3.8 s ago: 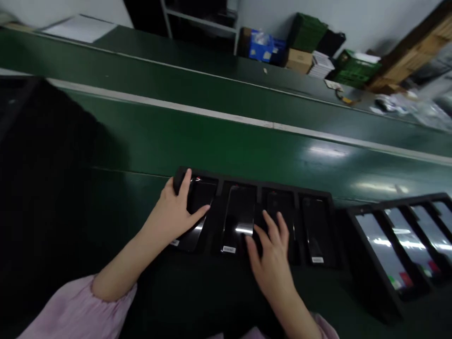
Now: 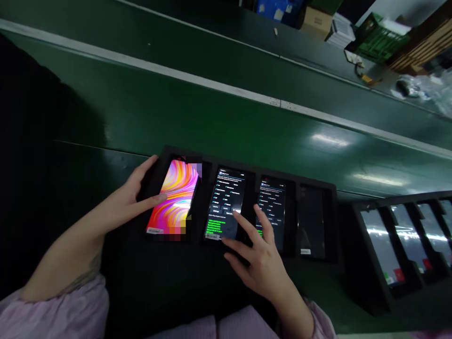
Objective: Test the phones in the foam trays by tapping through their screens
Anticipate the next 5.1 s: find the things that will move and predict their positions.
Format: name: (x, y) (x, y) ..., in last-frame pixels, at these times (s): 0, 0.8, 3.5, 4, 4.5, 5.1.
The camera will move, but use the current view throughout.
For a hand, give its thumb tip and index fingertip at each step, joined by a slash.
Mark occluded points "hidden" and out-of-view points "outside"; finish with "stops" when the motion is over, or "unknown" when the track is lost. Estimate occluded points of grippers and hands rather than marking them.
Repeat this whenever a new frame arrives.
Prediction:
left hand: (171, 191)/(152, 156) (170, 222)/(152, 169) unknown
right hand: (231, 247)/(222, 238) (262, 237)/(248, 231) (330, 240)/(315, 229) (280, 243)/(278, 223) (218, 251)/(221, 227) (232, 239)/(225, 224)

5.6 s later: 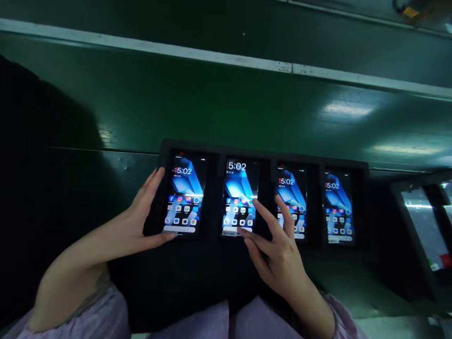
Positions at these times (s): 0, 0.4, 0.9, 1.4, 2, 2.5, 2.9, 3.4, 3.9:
left hand: (173, 226)/(155, 169) (174, 225)/(156, 172) (186, 214)/(155, 162) (176, 193)/(153, 158) (186, 194)/(153, 160) (183, 191)/(152, 160) (189, 192)/(155, 162) (188, 191)/(152, 160) (178, 185)/(152, 158)
right hand: (251, 237)/(237, 230) (257, 232)/(244, 220) (249, 239)/(236, 236) (253, 231)/(239, 219) (251, 229)/(247, 210) (248, 231)/(249, 210) (252, 228)/(249, 209) (252, 229)/(251, 210) (237, 234)/(245, 206)

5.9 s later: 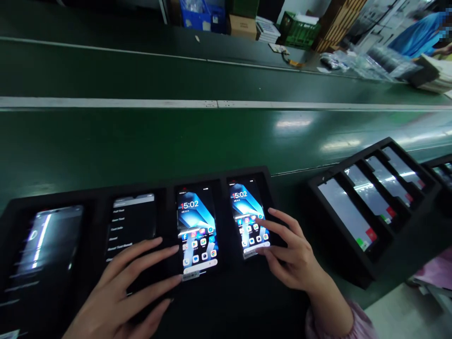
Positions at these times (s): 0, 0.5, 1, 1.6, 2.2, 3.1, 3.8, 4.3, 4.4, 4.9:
left hand: (158, 288)/(176, 278) (169, 288)/(189, 277) (172, 278)/(190, 258) (185, 257)/(196, 235) (190, 254)/(201, 231) (182, 247)/(187, 224) (174, 241)/(171, 221) (174, 241)/(173, 222) (174, 243)/(174, 223) (149, 233)/(163, 213)
right hand: (269, 245)/(258, 253) (276, 236)/(261, 238) (276, 232)/(261, 234) (260, 229)/(252, 219) (258, 232)/(254, 216) (248, 236)/(246, 215) (246, 236)/(246, 215) (249, 236)/(249, 214) (249, 232)/(249, 212) (247, 211)/(243, 195)

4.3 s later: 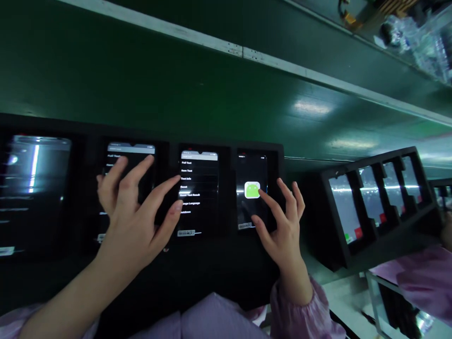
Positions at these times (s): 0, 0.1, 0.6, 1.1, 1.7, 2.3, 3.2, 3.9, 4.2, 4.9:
left hand: (179, 201)/(179, 182) (179, 203)/(180, 183) (154, 187)/(170, 170) (171, 197)/(183, 167) (155, 192)/(177, 168) (184, 219)/(198, 200) (174, 208)/(191, 190) (163, 204)/(179, 174) (171, 203)/(188, 177) (167, 210)/(187, 201)
right hand: (254, 212)/(258, 192) (255, 209)/(259, 189) (257, 189)/(257, 171) (254, 189)/(254, 172) (255, 188)/(255, 173) (263, 194)/(250, 195) (262, 196)/(250, 195) (260, 195)/(254, 182) (257, 196)/(253, 183) (258, 203)/(251, 200)

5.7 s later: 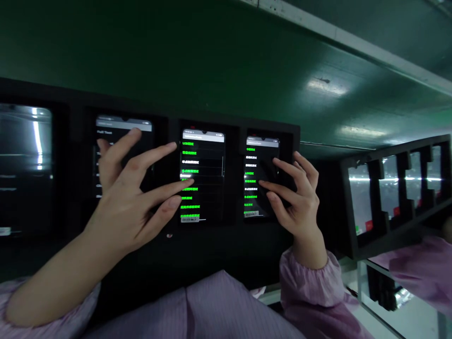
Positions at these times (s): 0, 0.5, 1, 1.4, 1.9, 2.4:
left hand: (172, 192)/(194, 186) (155, 190)/(191, 168) (142, 194)/(180, 173) (147, 193)/(177, 171) stops

